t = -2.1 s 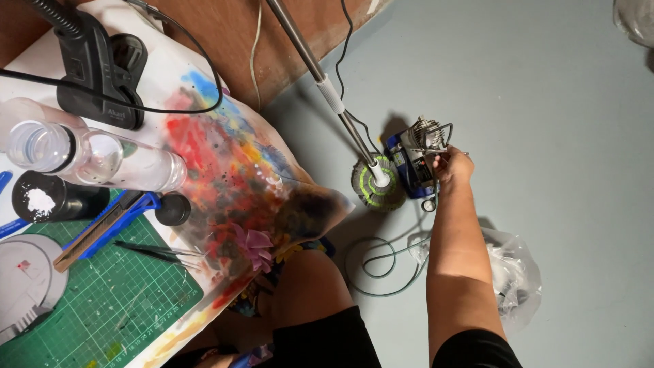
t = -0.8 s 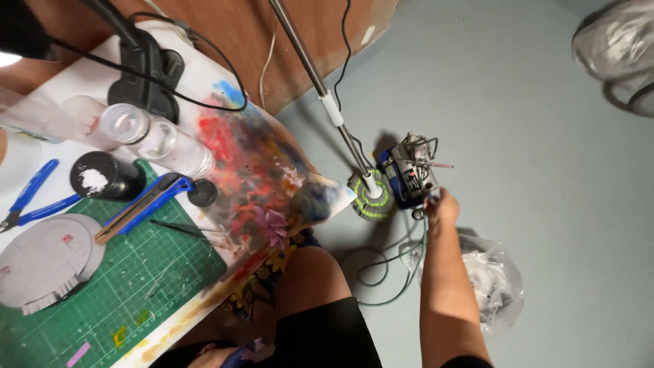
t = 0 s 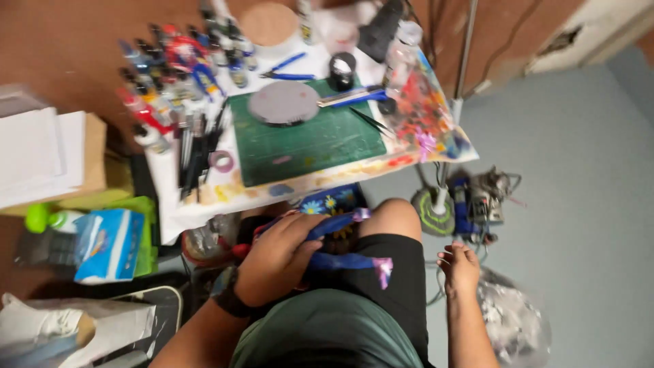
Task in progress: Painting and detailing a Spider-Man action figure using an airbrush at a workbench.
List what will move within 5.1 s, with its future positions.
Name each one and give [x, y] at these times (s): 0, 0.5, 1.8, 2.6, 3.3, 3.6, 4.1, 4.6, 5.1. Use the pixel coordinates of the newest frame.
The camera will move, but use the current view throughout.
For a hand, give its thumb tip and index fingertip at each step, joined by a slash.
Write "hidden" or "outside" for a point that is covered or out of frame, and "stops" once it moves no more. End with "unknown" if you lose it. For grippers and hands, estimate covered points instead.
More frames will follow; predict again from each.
large Spider-Man figure: [301, 248] [283, 263] [258, 246] [266, 258] [288, 262] [286, 264] [298, 267] [255, 245] [254, 245]
purple masking tape piece: [362, 214] [358, 227] hidden [380, 247] [426, 179] [423, 173] hidden hidden hidden
left hand: [318, 241]/[325, 218] [304, 261]/[317, 241] [310, 250]/[334, 224] [327, 257]/[334, 233] [318, 248]/[319, 231] [313, 245]/[316, 228] [316, 238]/[325, 232] [315, 228]/[313, 232] [318, 230]/[315, 232]
right hand: [453, 245]/[452, 243] [411, 241]/[410, 238] [416, 266]/[421, 260] [383, 256]/[389, 259] [427, 180]/[428, 187] [427, 178]/[432, 183] [428, 185]/[435, 185] [381, 228]/[380, 218] [358, 220]/[359, 221]

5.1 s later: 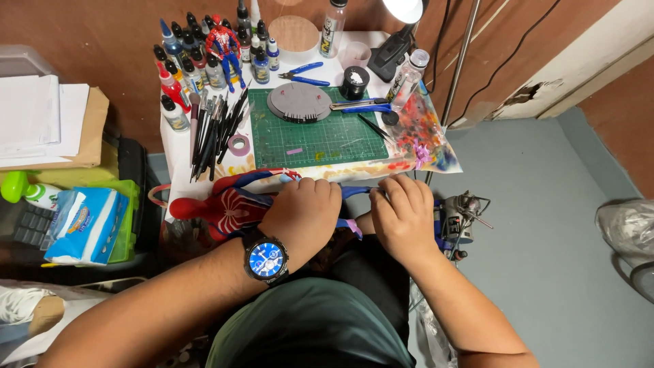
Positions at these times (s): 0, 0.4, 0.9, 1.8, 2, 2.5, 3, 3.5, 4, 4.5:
large Spider-Man figure: [261, 210] [263, 209] [262, 210] [295, 226] [295, 229] [277, 218] [275, 223] [285, 222] [307, 232] [300, 240]
purple masking tape piece: hidden hidden hidden hidden hidden hidden hidden [376, 180] [376, 180] [421, 168]
left hand: [328, 200]/[324, 201] [320, 193]/[318, 197] [320, 198]/[318, 200] [334, 204]/[322, 209] [335, 205]/[322, 213] [329, 200]/[324, 195] [328, 198]/[331, 180] [331, 203]/[327, 189] [330, 204]/[328, 188] [314, 207]/[319, 199]
right hand: [372, 192]/[373, 192] [376, 184]/[378, 187] [369, 181]/[368, 183] [377, 190]/[376, 190] [379, 195]/[378, 194] [386, 195]/[388, 195] [378, 180]/[380, 185] [376, 180]/[376, 190] [379, 185]/[380, 190] [420, 170]/[419, 177]

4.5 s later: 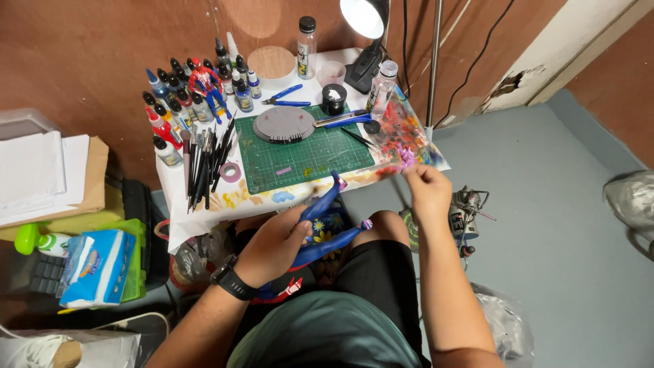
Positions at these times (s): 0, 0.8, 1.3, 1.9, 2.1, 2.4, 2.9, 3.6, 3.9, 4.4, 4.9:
purple masking tape piece: [342, 184] [346, 187] [353, 190] [356, 198] [356, 199] [356, 199] [366, 204] [419, 151] [416, 151] [411, 151] hidden
left hand: [304, 220]/[311, 212] [307, 224]/[318, 222] [312, 225]/[320, 217] [320, 224]/[319, 211] [321, 225]/[320, 213] [319, 226]/[318, 213] [316, 232]/[318, 217] [301, 226]/[314, 222] [304, 229]/[316, 219] [303, 225]/[315, 221] [308, 222]/[321, 230]
right hand: [406, 171]/[406, 178] [402, 164]/[406, 158] [374, 194]/[368, 187] [358, 203]/[355, 203] [358, 202]/[357, 204] [359, 205]/[359, 208] [370, 203]/[368, 203] [420, 152]/[420, 155] [416, 154]/[417, 160] [411, 152]/[421, 158] [433, 162]/[433, 175]

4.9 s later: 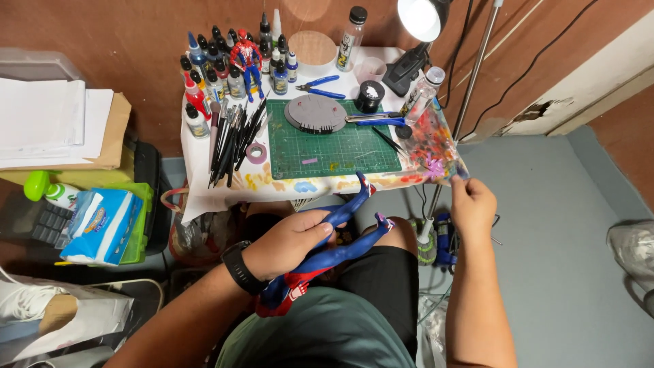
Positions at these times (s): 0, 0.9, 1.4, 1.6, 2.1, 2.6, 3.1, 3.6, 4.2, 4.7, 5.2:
large Spider-Man figure: [312, 258] [317, 277] [322, 283] [322, 283] [316, 262] [312, 259] [310, 262] [309, 270] [307, 267] [269, 221] [271, 207]
purple masking tape piece: hidden [389, 261] [387, 277] [386, 277] [383, 231] [383, 224] [385, 228] [382, 235] [436, 196] [436, 166] [435, 168]
left hand: [332, 221]/[343, 231] [332, 247]/[332, 256] [341, 260]/[342, 277] [341, 260]/[342, 276] [330, 230]/[329, 249] [325, 223]/[332, 218] [327, 228]/[333, 223] [335, 242]/[343, 236] [321, 248]/[325, 254] [307, 222]/[322, 197] [322, 214]/[338, 196]
right hand: [458, 180]/[455, 192] [377, 244]/[377, 252] [373, 247]/[381, 259] [373, 246]/[381, 260] [394, 227]/[388, 234] [381, 236]/[383, 229] [378, 232]/[378, 236] [380, 231]/[378, 235] [447, 198]/[443, 196] [450, 171]/[450, 174] [442, 176]/[443, 179]

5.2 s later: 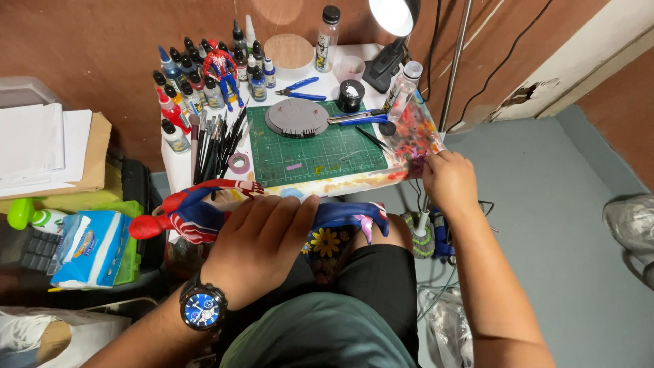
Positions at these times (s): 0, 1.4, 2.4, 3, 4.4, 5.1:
large Spider-Man figure: [245, 217] [254, 213] [268, 215] [272, 220] [250, 221] [252, 216]
left hand: [299, 219]/[314, 199] [310, 222]/[325, 206] [295, 213]/[300, 185] [298, 212]/[304, 186] [296, 227]/[312, 208] [301, 227]/[325, 210]
right hand: [428, 168]/[430, 171] [380, 220]/[375, 223] [387, 232]/[387, 229] [375, 241]/[372, 239] [426, 159]/[430, 160] [401, 184]/[401, 184]

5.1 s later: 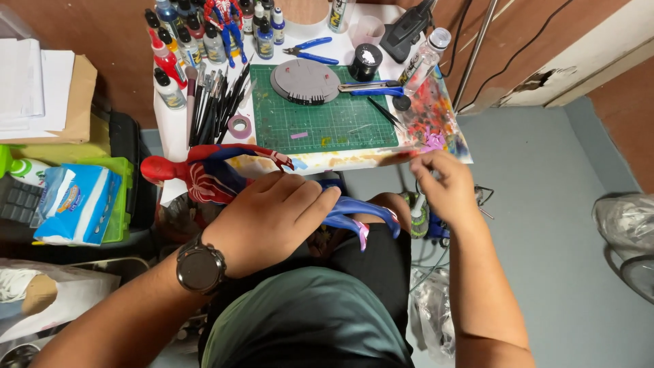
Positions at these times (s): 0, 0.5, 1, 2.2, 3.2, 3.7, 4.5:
large Spider-Man figure: [255, 191] [262, 189] [258, 194] [247, 186] [274, 195] [279, 194] [316, 222]
left hand: [309, 206]/[336, 190] [321, 209]/[346, 195] [322, 211]/[345, 197] [303, 193]/[326, 172] [317, 224]/[352, 234] [321, 212]/[341, 210] [316, 213]/[334, 196]
right hand: [412, 167]/[411, 167] [364, 232]/[364, 232] [352, 230]/[359, 234] [420, 188]/[418, 194] [450, 131]/[447, 137] [459, 145]/[457, 149] [447, 254]/[442, 246]

